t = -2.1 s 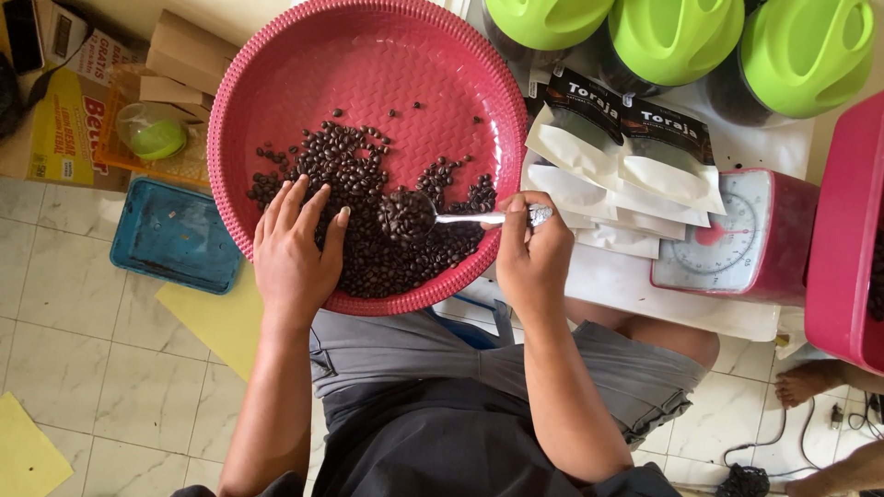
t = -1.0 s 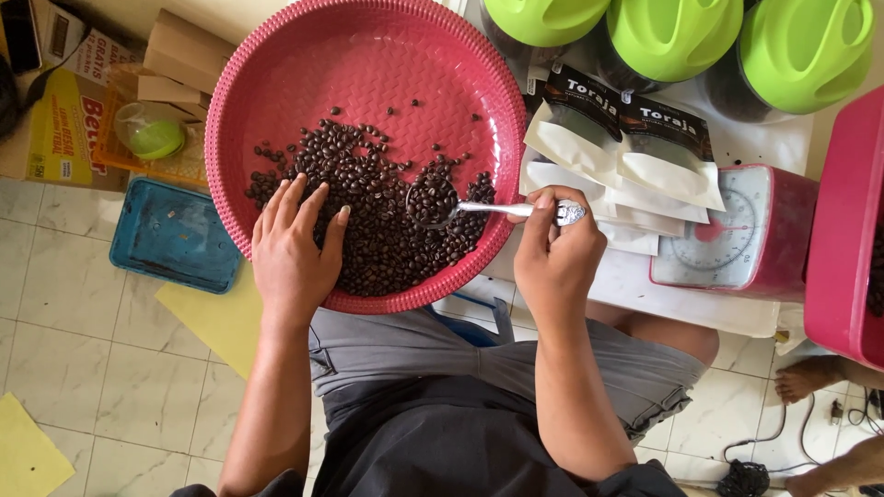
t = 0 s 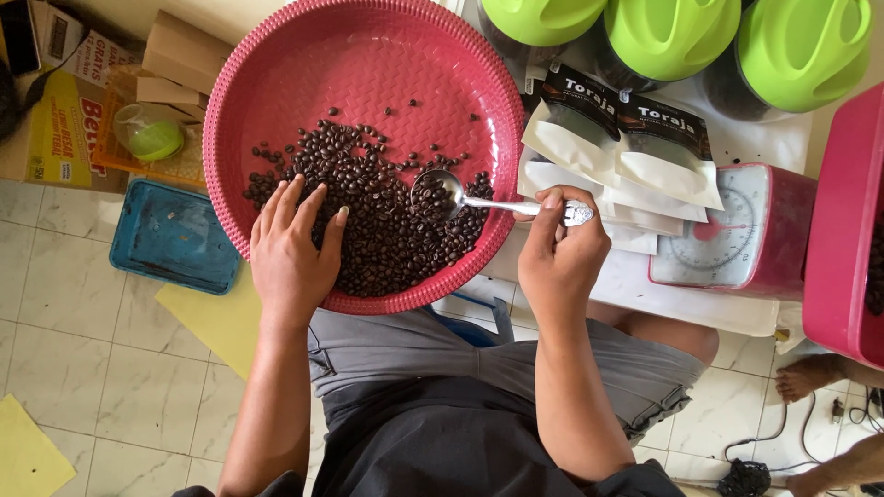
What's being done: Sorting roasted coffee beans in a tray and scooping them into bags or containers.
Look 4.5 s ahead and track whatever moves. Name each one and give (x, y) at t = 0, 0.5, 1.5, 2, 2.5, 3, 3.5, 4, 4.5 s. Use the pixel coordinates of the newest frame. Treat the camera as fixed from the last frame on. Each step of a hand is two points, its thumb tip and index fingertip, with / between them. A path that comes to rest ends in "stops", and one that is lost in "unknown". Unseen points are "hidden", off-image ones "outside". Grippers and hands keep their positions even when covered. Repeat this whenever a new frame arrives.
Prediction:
metal spoon: (489, 203) (492, 202) (544, 211) outside outside (828, 269) (456, 165) (406, 229) (414, 236)
right hand: (552, 194)/(538, 194) (562, 196)/(547, 194) (648, 225)/(616, 227) outside outside outside (485, 195)/(471, 182) (451, 218)/(431, 229) (468, 217)/(447, 227)

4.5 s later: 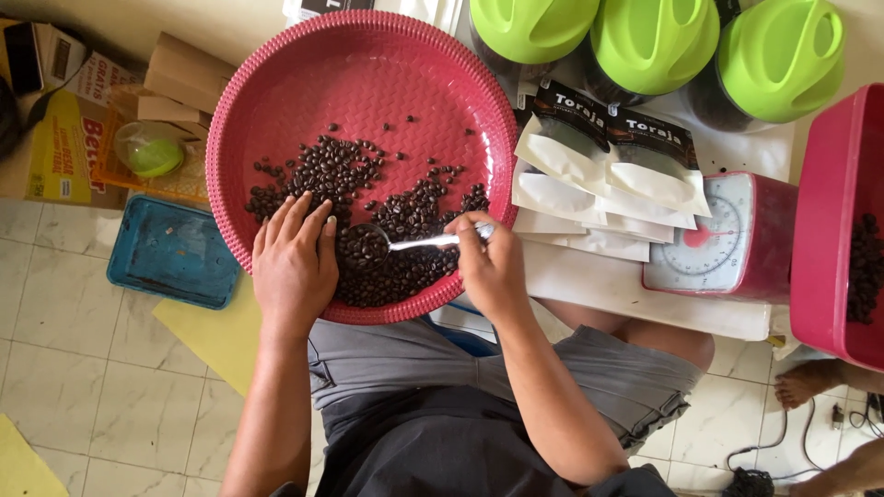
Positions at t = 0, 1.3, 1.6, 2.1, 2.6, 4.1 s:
metal spoon: (412, 243) (494, 210) (495, 213) (500, 202) (506, 202) outside
left hand: (334, 222)/(329, 204) (403, 231)/(394, 200) (411, 233)/(401, 201) (411, 231)/(401, 198) stops
right hand: (463, 223)/(443, 233) (563, 206)/(544, 213) (560, 206)/(540, 212) (559, 206)/(540, 204) (567, 205)/(550, 202) outside

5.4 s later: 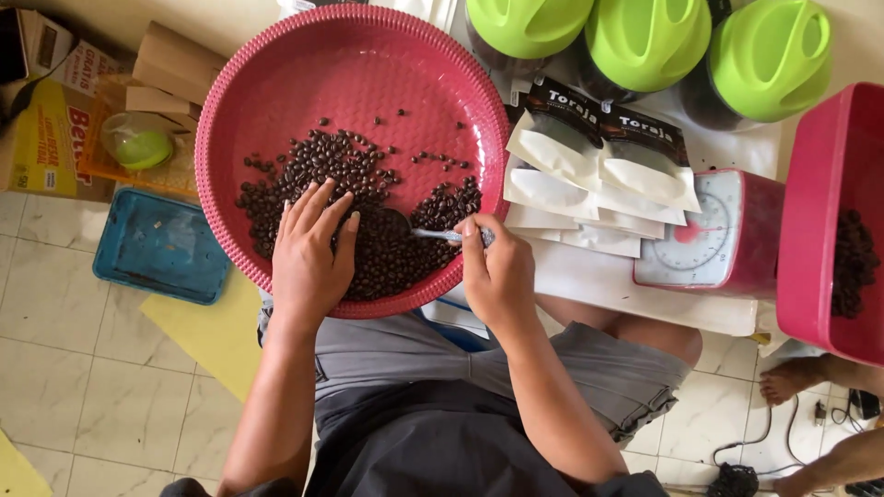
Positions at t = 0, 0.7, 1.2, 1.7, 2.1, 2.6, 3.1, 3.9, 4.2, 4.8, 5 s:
metal spoon: (425, 233) (480, 222) (488, 219) (497, 216) (501, 210) (503, 200) (507, 196) (526, 197) (521, 205) (522, 202) (494, 214)
left hand: (357, 216)/(351, 194) (356, 216)/(352, 197) (356, 216)/(354, 198) (356, 215)/(353, 196) (355, 215)/(352, 197) (356, 218)/(353, 200) (357, 216)/(355, 199) (356, 220)/(357, 201) (365, 224)/(368, 205) (377, 224)/(382, 206) (376, 224)/(383, 204)
right hand: (471, 226)/(456, 233) (543, 212)/(522, 218) (556, 212)/(536, 217) (560, 209)/(543, 212) (560, 208)/(544, 208) (561, 209)/(544, 205) (562, 208)/(546, 204) (588, 210)/(570, 202) (590, 216)/(569, 213) (579, 215)/(560, 210) (540, 219)/(525, 220)

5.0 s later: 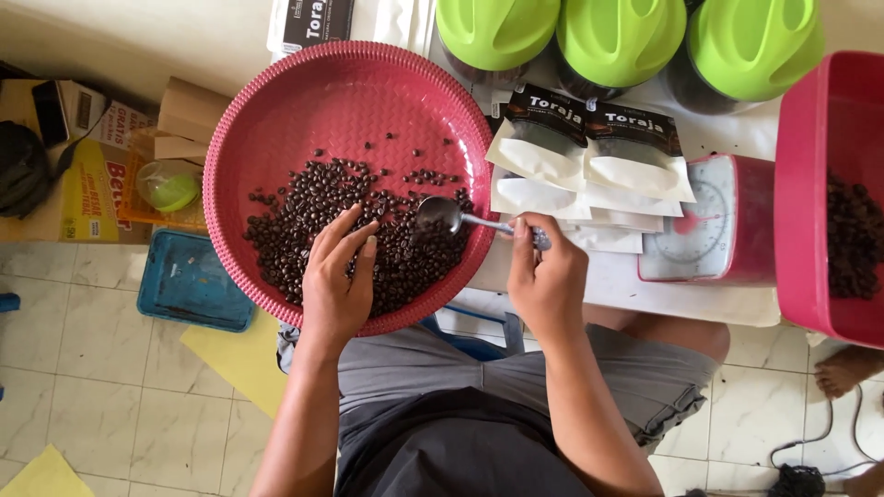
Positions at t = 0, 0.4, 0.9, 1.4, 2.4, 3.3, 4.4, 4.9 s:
metal spoon: (479, 222) (488, 214) (490, 229) (504, 220) outside (519, 233) (501, 248) (502, 250)
left hand: (372, 241)/(377, 222) (363, 240)/(371, 222) (358, 239)/(367, 221) (366, 240)/(377, 220) (379, 227)/(386, 208) (365, 230)/(374, 218) (351, 236)/(366, 219) (352, 237)/(366, 221)
right hand: (523, 223)/(511, 226) (528, 222)/(516, 225) (552, 227)/(534, 233) (561, 233)/(542, 230) outside (536, 271)/(514, 255) (574, 249)/(548, 249) (584, 249)/(557, 248)

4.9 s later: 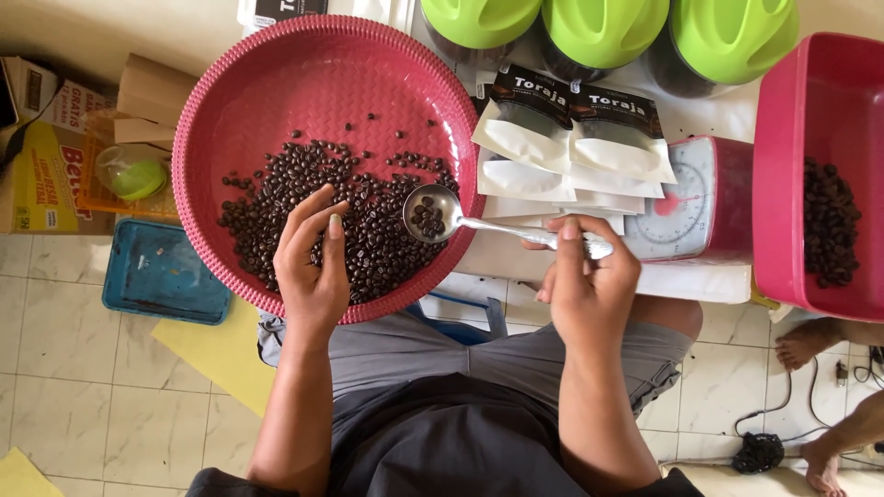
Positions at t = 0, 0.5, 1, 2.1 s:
metal spoon: (490, 228) (874, 265) outside (409, 257)
left hand: (333, 220)/(347, 204) (349, 219)/(355, 206) (354, 222)/(359, 207) (275, 91)/(269, 79)
right hand: (572, 226)/(544, 227) outside outside (521, 256)/(509, 246)

